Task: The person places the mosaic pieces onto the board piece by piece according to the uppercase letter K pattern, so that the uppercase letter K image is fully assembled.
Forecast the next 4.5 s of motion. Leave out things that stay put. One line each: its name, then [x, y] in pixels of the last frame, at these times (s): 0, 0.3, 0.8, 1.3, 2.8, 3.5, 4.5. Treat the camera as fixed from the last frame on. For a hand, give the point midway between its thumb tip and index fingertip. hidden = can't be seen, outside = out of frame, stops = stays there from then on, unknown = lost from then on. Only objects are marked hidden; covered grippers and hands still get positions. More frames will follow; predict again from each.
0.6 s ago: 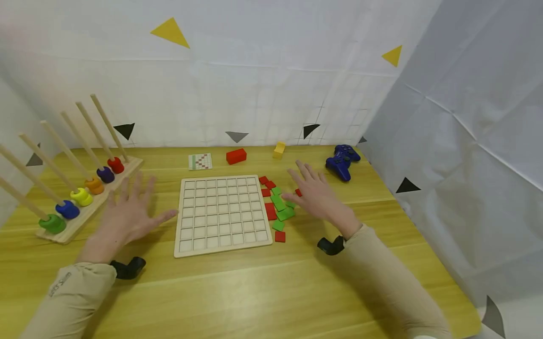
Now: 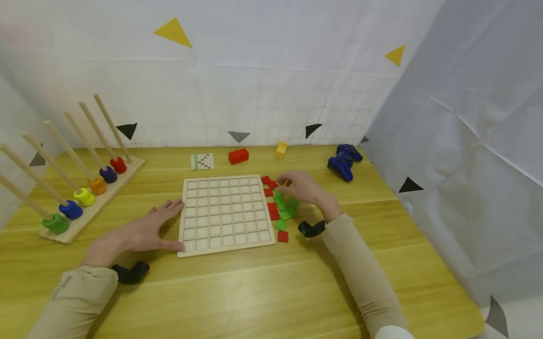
green square mosaic tile: [277, 192] [280, 191] [286, 188] [286, 188] [208, 184] [202, 183] [202, 185]
right hand: [282, 186] [287, 189] [290, 188] [292, 189] [215, 185] [209, 184] [208, 183]

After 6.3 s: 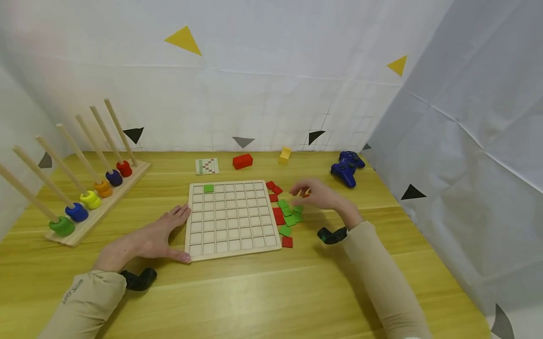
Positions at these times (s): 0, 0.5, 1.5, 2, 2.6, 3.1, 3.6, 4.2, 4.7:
green square mosaic tile: [297, 208] [297, 208] [298, 206] [298, 205] [297, 204] [295, 202] [274, 196] [228, 197] [214, 198]
right hand: [297, 199] [305, 206] [304, 208] [305, 207] [305, 205] [303, 203] [282, 199] [236, 199] [222, 198]

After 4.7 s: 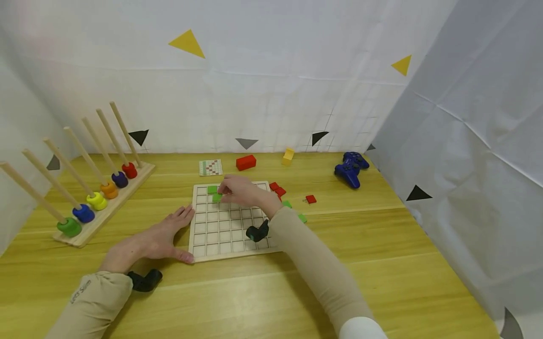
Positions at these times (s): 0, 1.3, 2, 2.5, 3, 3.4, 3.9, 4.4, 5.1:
right hand: [225, 199] [220, 201] [221, 201] [237, 197] [272, 199] [291, 198] [293, 202] [292, 205] [300, 201]

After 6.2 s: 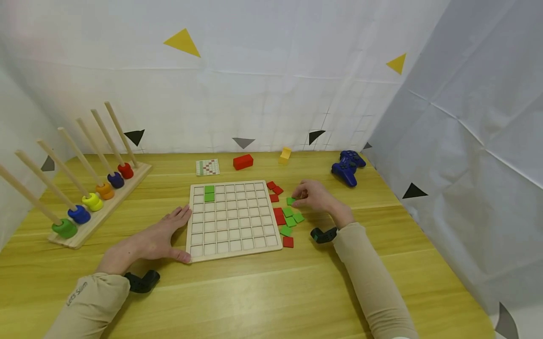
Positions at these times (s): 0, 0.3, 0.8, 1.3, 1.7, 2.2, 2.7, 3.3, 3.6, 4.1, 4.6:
green square mosaic tile: [291, 201] [290, 200] [269, 194] [236, 197] [217, 202] [209, 208] stops
right hand: [297, 203] [297, 202] [276, 196] [243, 198] [225, 205] [217, 209] [216, 209] [216, 209] [216, 208] [216, 208] [220, 206]

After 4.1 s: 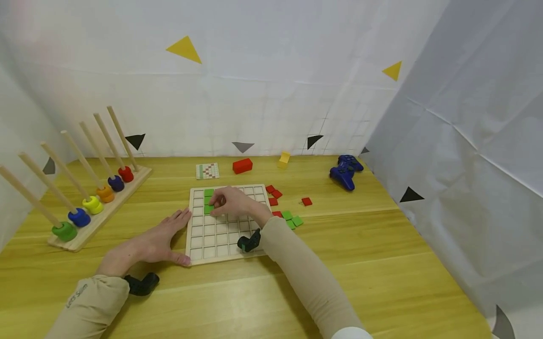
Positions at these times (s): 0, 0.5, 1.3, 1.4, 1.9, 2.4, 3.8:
right hand: [216, 211] [220, 209] [271, 208] [278, 209] [304, 211] [306, 216] [305, 217]

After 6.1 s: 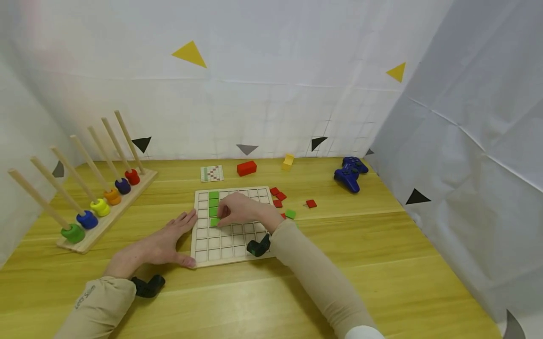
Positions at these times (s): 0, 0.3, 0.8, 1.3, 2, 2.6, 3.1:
right hand: [224, 223] [222, 224] [223, 223] [222, 222] [225, 218] [252, 206] [282, 208]

